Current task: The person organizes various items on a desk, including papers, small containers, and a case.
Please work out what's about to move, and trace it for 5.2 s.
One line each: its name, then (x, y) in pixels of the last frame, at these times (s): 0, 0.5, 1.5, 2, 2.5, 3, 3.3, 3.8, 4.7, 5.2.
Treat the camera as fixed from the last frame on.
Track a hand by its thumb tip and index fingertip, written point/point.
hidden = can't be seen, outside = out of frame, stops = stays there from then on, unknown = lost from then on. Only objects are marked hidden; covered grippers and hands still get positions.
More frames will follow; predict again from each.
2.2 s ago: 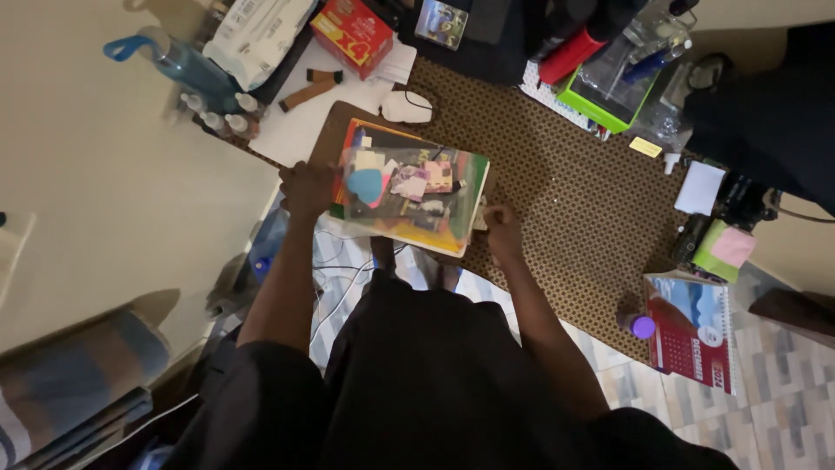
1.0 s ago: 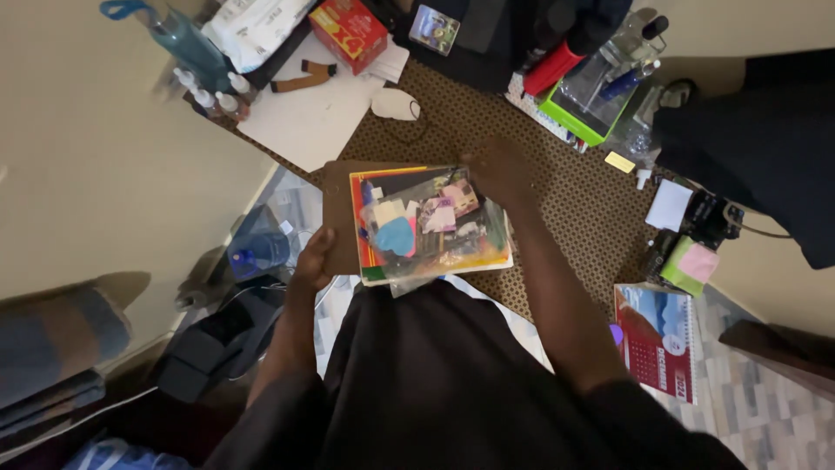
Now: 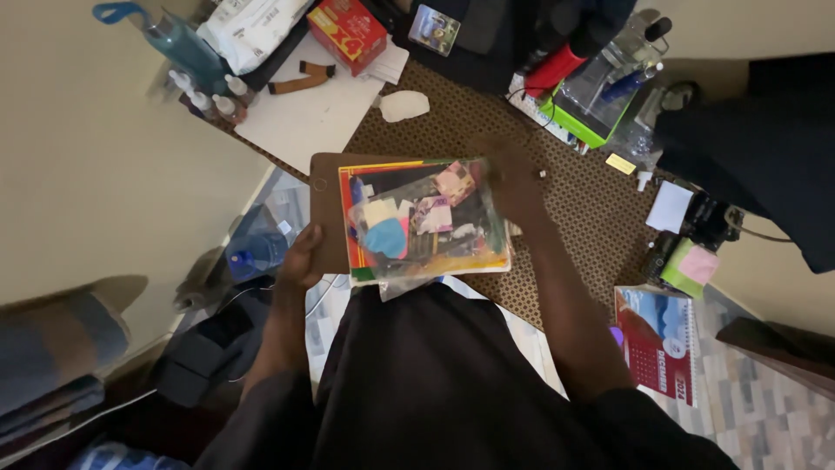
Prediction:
stack of books and plastic pouch on a clipboard: (415, 218) (419, 236) (336, 264) (219, 319) (202, 365) (198, 366) (193, 365) (194, 349) stops
small pink patterned packet: (454, 183) (478, 184) (353, 259) (239, 310) (212, 354) (206, 360) (201, 360) (187, 362) (187, 362) hidden
left hand: (317, 226)/(335, 217) (322, 258)/(337, 241) (235, 304)/(247, 288) (170, 386)/(173, 371) (181, 428)/(190, 416) (188, 428)/(196, 415) (176, 428)/(171, 418) (150, 433)/(128, 447) (238, 252)/(210, 240) (432, 176)/(431, 165)
right hand: (481, 169)/(477, 145) (502, 195)/(503, 184) (418, 200)/(432, 179) (263, 286)/(250, 242) (213, 334)/(186, 308) (212, 335)/(181, 314) (214, 333)/(191, 309) (219, 306)/(202, 284) (277, 278)/(269, 253) (478, 207)/(479, 192)

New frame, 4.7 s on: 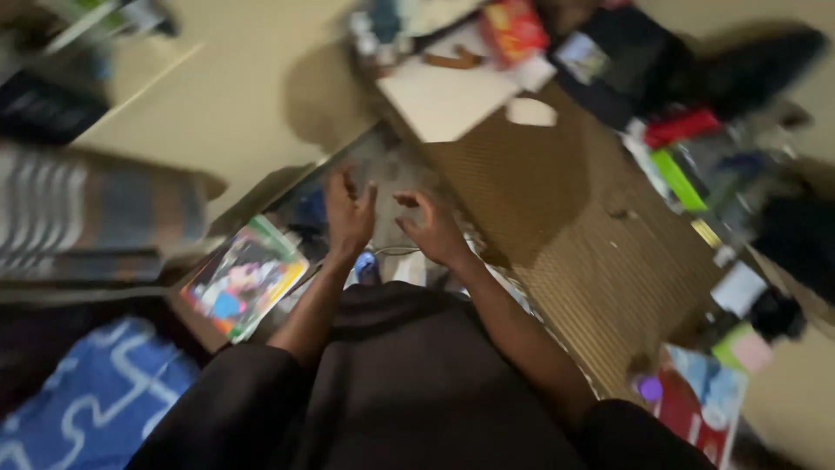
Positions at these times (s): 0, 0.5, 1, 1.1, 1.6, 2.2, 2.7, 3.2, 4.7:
thin black cable: (620, 206) (620, 206) (620, 206) (620, 206) (620, 206) (620, 206) (620, 206) (620, 206) (596, 191)
small clear plastic cap: hidden (545, 95) (527, 80) (533, 83) (571, 100) (685, 163) outside (831, 131) hidden
left hand: (376, 186)/(357, 168) (555, 184)/(557, 174) (513, 99)/(518, 81) (508, 105)/(513, 92) (545, 123)/(551, 108) (583, 156)/(580, 157) (605, 132)/(598, 134) (605, 136)/(604, 137) (595, 161)/(590, 161)
right hand: (399, 221)/(399, 197) (592, 224)/(588, 213) (545, 156)/(549, 153) (531, 145)/(534, 138) (551, 123)/(548, 125) (669, 193)/(658, 185) (808, 151)/(827, 146) (770, 152)/(808, 136) (590, 217)/(605, 210)

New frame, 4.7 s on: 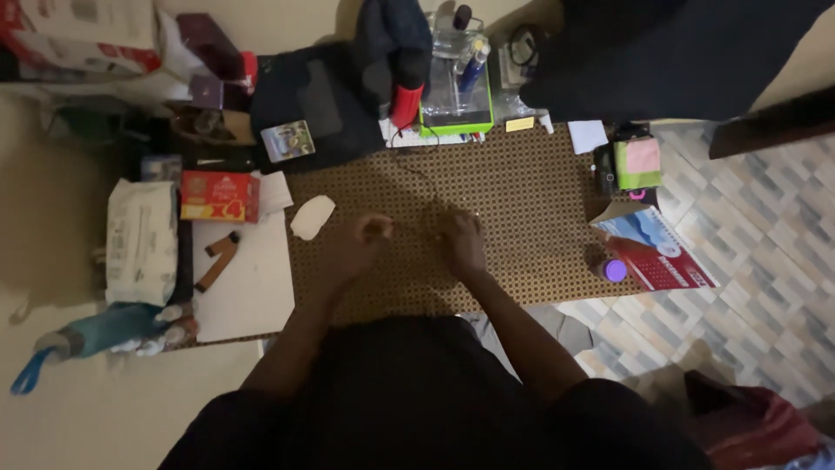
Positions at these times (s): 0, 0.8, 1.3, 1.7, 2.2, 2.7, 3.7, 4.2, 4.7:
thin black cable: (425, 185) (414, 210) (378, 244) (444, 212) (397, 230) (403, 248) (411, 231) (411, 232) (403, 242)
left hand: (386, 227)/(386, 219) (380, 224)/(375, 226) (370, 217)/(361, 218) (388, 238)/(388, 231) (371, 213)/(361, 215) (388, 227)/(384, 225) (396, 222)/(407, 226) (392, 235)/(388, 231) (398, 243)/(380, 244)
right hand: (438, 236)/(440, 221) (459, 212)/(454, 217) (416, 237)/(414, 240) (455, 202)/(447, 203) (416, 226)/(406, 242) (407, 245)/(398, 253) (427, 226)/(420, 234) (427, 228)/(424, 233) (420, 236)/(415, 236)

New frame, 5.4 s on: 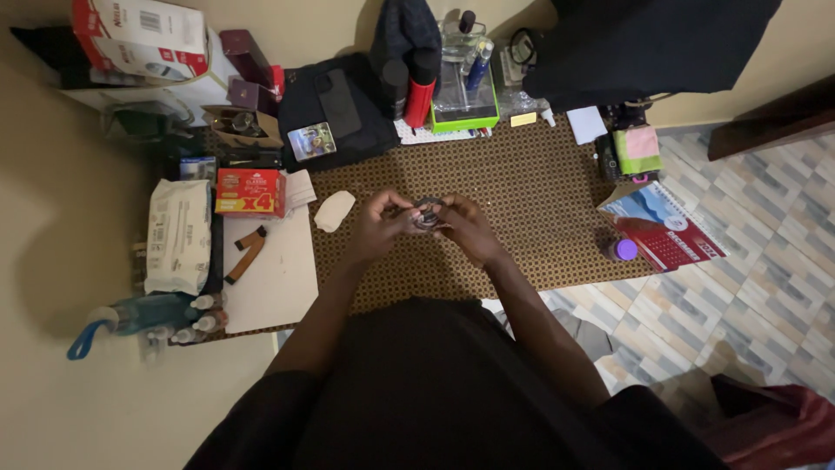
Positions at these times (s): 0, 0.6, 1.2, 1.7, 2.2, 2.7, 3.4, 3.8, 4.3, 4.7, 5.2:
thin black cable: (427, 214) (426, 216) (456, 210) (483, 189) (531, 135) (529, 126) stops
white oval paper piece: (334, 210) (334, 210) (334, 210) (334, 210) (334, 210) (334, 210) (334, 210) (331, 223) (331, 225) (320, 224) (320, 224)
red and yellow soap box: (250, 192) (250, 192) (250, 192) (250, 192) (250, 192) (250, 192) (250, 192) (250, 192) (248, 192) (261, 194) (266, 209)
left hand: (414, 214)/(408, 210) (423, 214)/(410, 208) (444, 216)/(441, 203) (459, 197)/(457, 184) (444, 199)/(451, 194) (415, 210)/(438, 203) (361, 276)/(365, 262) (344, 319)/(346, 298) (242, 214)/(207, 199) (254, 210)/(224, 200) (232, 211)/(221, 204)
right hand: (438, 207)/(439, 211) (432, 221)/(435, 218) (457, 217)/(459, 210) (493, 196)/(495, 195) (538, 139)/(540, 138) (527, 151)/(532, 153) (360, 211)/(351, 197) (346, 234)/(330, 213) (341, 231)/(350, 201) (274, 207)/(287, 203) (293, 219)/(295, 187)

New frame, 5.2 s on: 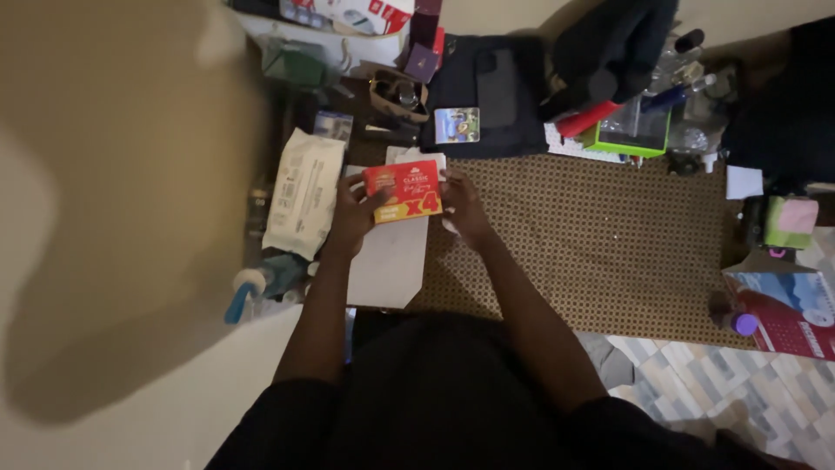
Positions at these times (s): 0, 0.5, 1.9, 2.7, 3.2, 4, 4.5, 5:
white oval paper piece: (449, 225) (449, 225) (460, 228) (417, 169) (402, 175) (401, 162) (398, 159) (448, 134)
red and yellow soap box: (403, 191) (393, 160) (341, 193) (346, 229) (350, 231) (395, 203) (378, 201) (386, 199)
phone in a dark case: (496, 87) (495, 86) (525, 189) stops
small white paper slips: (417, 155) (417, 155) (417, 155) (417, 155) (400, 186) (398, 164) (395, 162) (445, 149)
left hand: (385, 192)/(367, 177) (366, 159)/(359, 162) (296, 209)/(317, 191) (307, 240)/(321, 229) (314, 241)/(320, 231) (364, 187)/(378, 181) (341, 187)/(359, 184) (350, 181)/(364, 180)
right hand: (433, 210)/(442, 176) (477, 118)/(518, 89) (469, 229)/(483, 220) (422, 178)/(441, 160) (404, 184)/(417, 157) (428, 171)/(418, 172) (423, 163)/(414, 160) (462, 128)/(456, 121)

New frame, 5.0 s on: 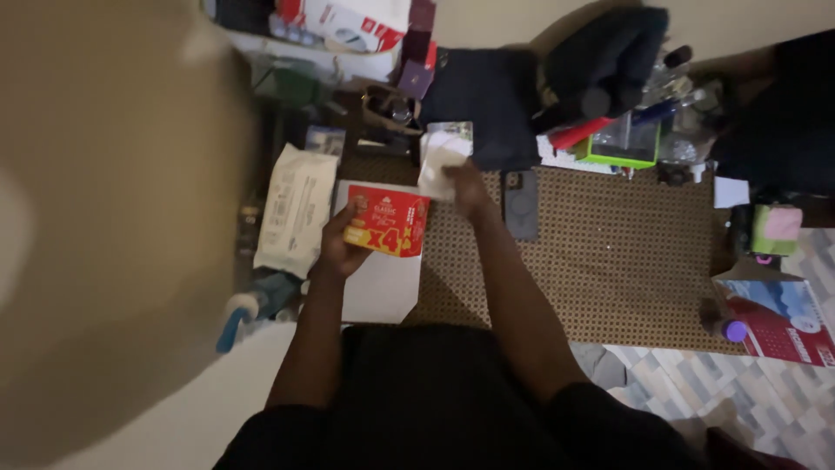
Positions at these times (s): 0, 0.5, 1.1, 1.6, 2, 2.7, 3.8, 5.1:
white oval paper piece: (446, 151) (493, 78) (484, 72) (465, 73) (477, 58) hidden hidden hidden
red and yellow soap box: (385, 221) (408, 181) (438, 172) (431, 171) (477, 112) (480, 36) (477, 53) (477, 53)
phone in a dark case: (521, 204) (521, 204) (521, 204) (521, 204) (521, 204) hidden (515, 214) (538, 109)
small white paper slips: (442, 166) (482, 81) (475, 75) (458, 74) (472, 59) hidden hidden hidden
small square case with picture: (453, 131) (453, 131) (453, 131) (453, 131) hidden hidden (456, 145) (472, 101)
left hand: (348, 203)/(362, 201) (361, 176)/(377, 168) (389, 164)/(404, 159) (384, 165)/(398, 159) (437, 113)/(435, 110) (481, 99)/(442, 56) (466, 178)/(448, 144) (462, 132)/(446, 103)
right hand: (460, 145)/(453, 138) (480, 80)/(486, 80) (472, 77)/(470, 81) (451, 79)/(450, 87) (528, 102)/(492, 108) (492, 62)/(503, 58) (512, 188)/(535, 179) (528, 127)/(520, 109)

